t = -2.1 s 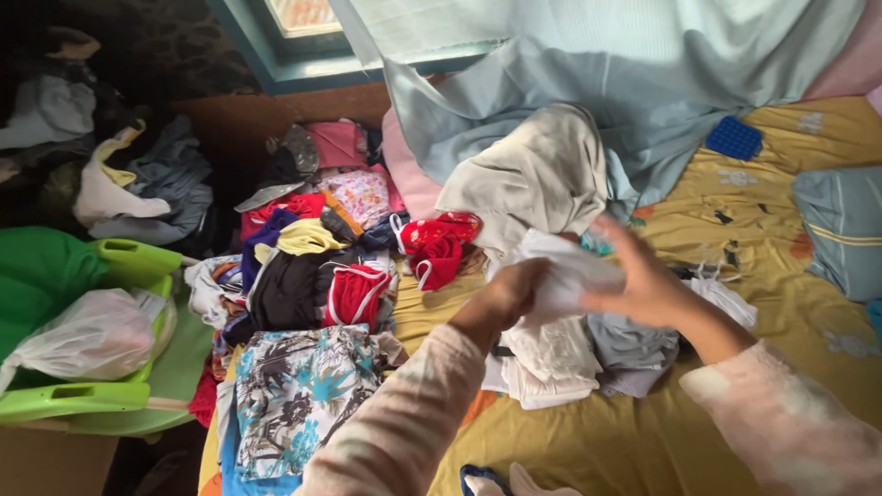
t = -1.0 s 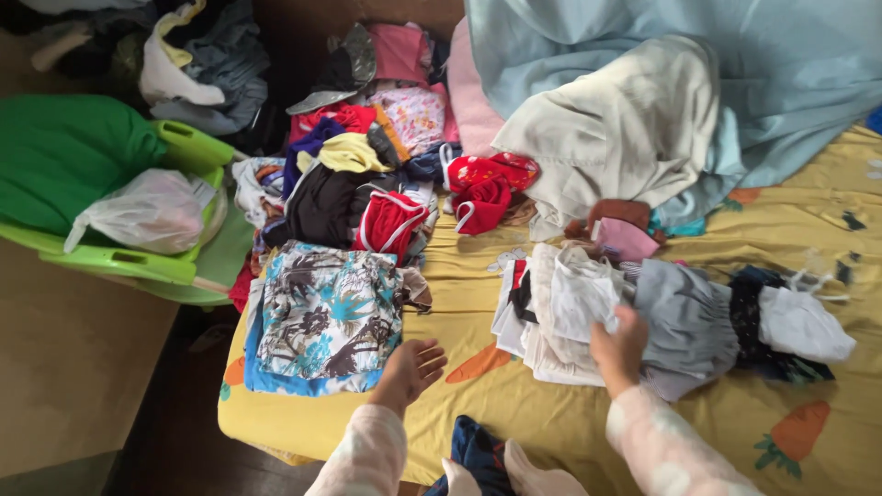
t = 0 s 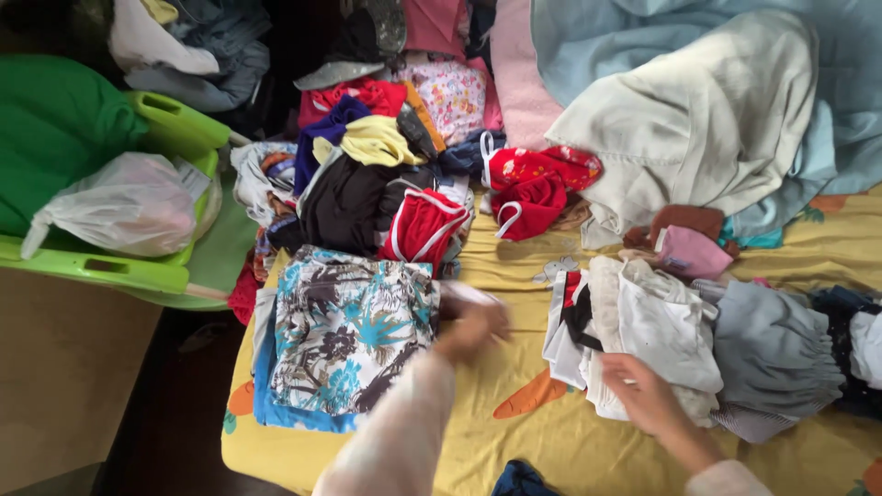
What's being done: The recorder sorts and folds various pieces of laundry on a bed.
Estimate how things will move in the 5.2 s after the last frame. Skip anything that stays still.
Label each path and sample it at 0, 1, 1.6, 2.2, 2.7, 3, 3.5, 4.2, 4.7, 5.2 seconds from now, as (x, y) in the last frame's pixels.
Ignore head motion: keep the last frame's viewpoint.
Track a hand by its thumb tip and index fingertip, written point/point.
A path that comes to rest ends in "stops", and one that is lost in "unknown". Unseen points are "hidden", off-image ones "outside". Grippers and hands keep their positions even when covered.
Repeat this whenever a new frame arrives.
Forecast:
brown and white top: (466, 303) (732, 444) (705, 408) (685, 341) (658, 376) (670, 362) (692, 405) stops
dark red shorts: (529, 207) (529, 207) (529, 207) (529, 207) (529, 207) (535, 215) (578, 230) (691, 349) (766, 386) (870, 470)
left hand: (503, 322)/(511, 323) (662, 334)/(688, 350) (600, 299)/(629, 319) (651, 376)/(628, 358) (554, 344)/(547, 317) (529, 261)/(529, 243) (587, 302)/(610, 276) (653, 347)/(669, 351) (707, 349)/(725, 352) (803, 439)/(821, 463)
right hand: (605, 376)/(607, 359) (813, 392)/(790, 356) (792, 361)/(738, 335) (721, 386)/(735, 383) (597, 387)/(636, 349) (608, 382)/(651, 354) (639, 361)/(695, 327) (732, 328)/(693, 319) (853, 416)/(807, 382) outside

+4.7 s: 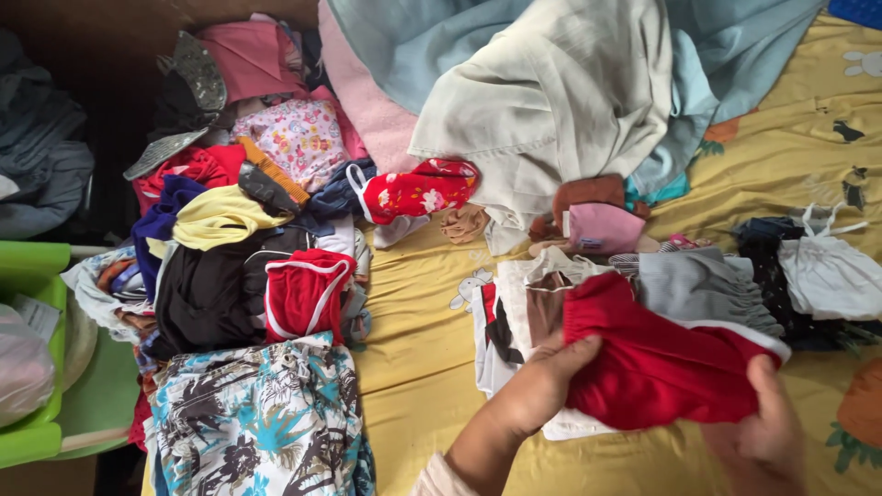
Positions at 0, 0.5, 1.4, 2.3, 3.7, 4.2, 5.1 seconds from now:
dark red shorts: (659, 358) (795, 410) (717, 331) stops
tan top: (464, 223) (464, 223) (464, 223) (554, 329) (639, 286) (586, 334) (571, 326)
red printed camisole: (418, 190) (418, 190) (418, 190) (418, 190) (418, 190) (418, 190) (563, 288)
left hand: (589, 336)/(613, 330) (722, 396)/(752, 411) (556, 243)/(552, 222) (530, 258)/(573, 215) (387, 253)/(402, 215) (560, 301)/(563, 272) (479, 336)/(508, 291)
right hand: (759, 357)/(713, 328) (835, 447)/(875, 369) (673, 435)/(695, 402) (568, 316)/(560, 266) outside (577, 363)/(580, 319) (617, 313)/(603, 301)

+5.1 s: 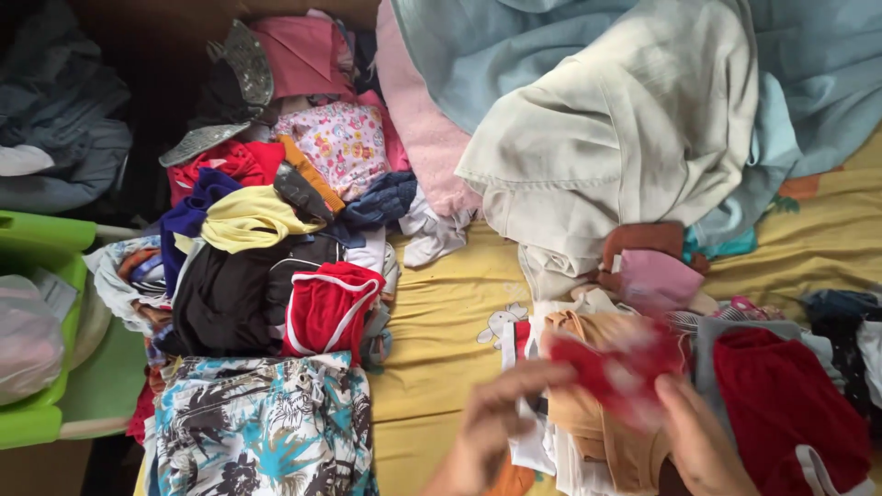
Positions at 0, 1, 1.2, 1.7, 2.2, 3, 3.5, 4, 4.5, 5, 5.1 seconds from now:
red printed camisole: (616, 366) outside (807, 434) (781, 403) (750, 386) (718, 389) stops
white shorts with stripes: (434, 231) (434, 231) (434, 231) (434, 231) (434, 231) (445, 242) (425, 302) outside (220, 461) hidden hidden
left hand: (516, 414)/(553, 362) (784, 436)/(809, 432) (754, 471)/(750, 441) (483, 279)/(480, 261) (437, 258)/(439, 236) (429, 216)/(417, 214) (461, 369)/(467, 356) outside outside unknown
right hand: (660, 383)/(643, 365) outside (843, 495)/(862, 466) (685, 361)/(725, 321) (721, 362)/(754, 334) (514, 319)/(512, 302) (491, 368)/(502, 309) (454, 378)/(446, 350) (686, 100)/(682, 45) unknown

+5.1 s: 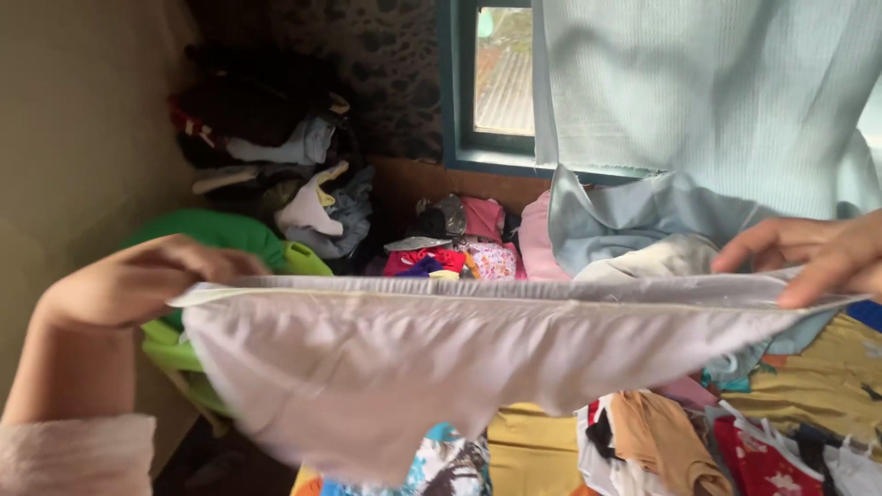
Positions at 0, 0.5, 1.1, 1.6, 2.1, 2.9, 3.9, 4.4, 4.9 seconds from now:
white shorts with stripes: (462, 351) (402, 360) (372, 279) (392, 389) (392, 393) (405, 395) stops
red top with white trim: (474, 335) (474, 335) (474, 335) (474, 335) (474, 335) (476, 347) (596, 397) (603, 457) (700, 326)
left hand: (187, 299)/(230, 304) (439, 264)/(434, 240) (312, 243)/(315, 223) (333, 436)/(361, 420) (425, 415)/(413, 372) (437, 405)/(433, 387) (590, 421)/(578, 377) (597, 444)/(596, 440) (662, 357)/(675, 330)
right hand: (797, 278)/(776, 286) (456, 248)/(433, 249) (459, 238)/(455, 230) (464, 437)/(446, 435) (473, 373)/(489, 372) (486, 353)/(486, 352) (618, 451)/(606, 442) (624, 493)/(631, 476) (716, 360)/(714, 350)

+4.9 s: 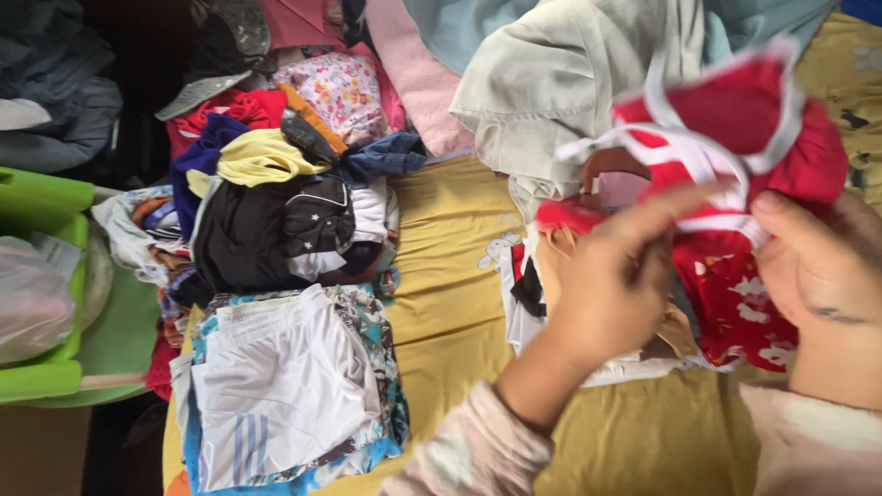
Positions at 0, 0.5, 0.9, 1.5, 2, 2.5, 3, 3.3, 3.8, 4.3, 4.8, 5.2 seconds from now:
red top with white trim: (724, 145) (622, 301) (641, 315) (643, 297) (643, 297) (643, 297) (643, 297) (643, 297) hidden hidden hidden hidden
black garment: (240, 234) (240, 234) (240, 234) (248, 243) (267, 255) (372, 331) (577, 341) (636, 209) (609, 394) stops
light grey garment: (208, 228) (208, 228) (208, 228) (208, 228) (293, 267) (399, 316) (538, 381) (491, 355) (528, 339) (618, 303) (619, 273) (619, 273)
left hand: (663, 248)/(687, 186) (633, 414)/(615, 350) (394, 311)/(391, 293) (283, 263)/(280, 248) (268, 258)/(264, 259) (352, 313)/(382, 308) (514, 370)/(530, 367) (464, 355)/(479, 355) (517, 362)/(533, 351) (486, 358)/(503, 340) (356, 314)/(360, 301) (350, 319)/(354, 307)
right hand: (754, 203)/(746, 181) (627, 331)/(652, 293) (586, 329)/(610, 283) (471, 309)/(475, 283) (413, 336)/(414, 318) (382, 414)/(382, 294) (592, 279)/(573, 273) (681, 184)/(691, 172) (610, 347)/(590, 343) (658, 329)/(677, 296) (424, 230)/(425, 200) (397, 189)/(395, 164)

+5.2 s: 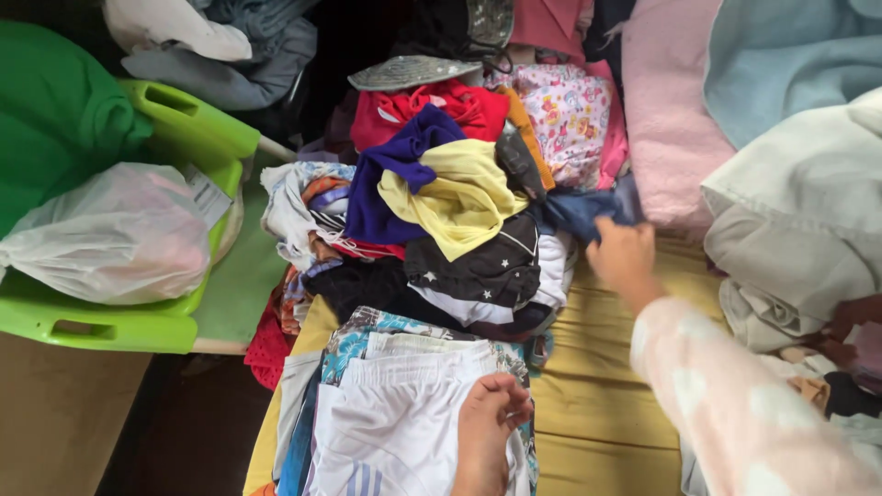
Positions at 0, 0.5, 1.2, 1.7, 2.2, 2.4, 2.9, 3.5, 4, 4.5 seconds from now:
navy blue shorts: (590, 211) (652, 342) hidden hidden outside outside (519, 380) (519, 380) (519, 380) hidden
bright red knit garment: (270, 351) (270, 351) (270, 351) (270, 351) (270, 351) (270, 351) (270, 351) (246, 350) (275, 358) (420, 318)
bunch of white and blue patterned clothes: (306, 209) (306, 209) (306, 209) (306, 209) (306, 209) (306, 209) (306, 209) (306, 209) (274, 232) (480, 203)
left hand: (504, 399)/(511, 384) outside/(687, 427) unknown
right hand: (590, 246)/(599, 215) outside/(729, 447) unknown

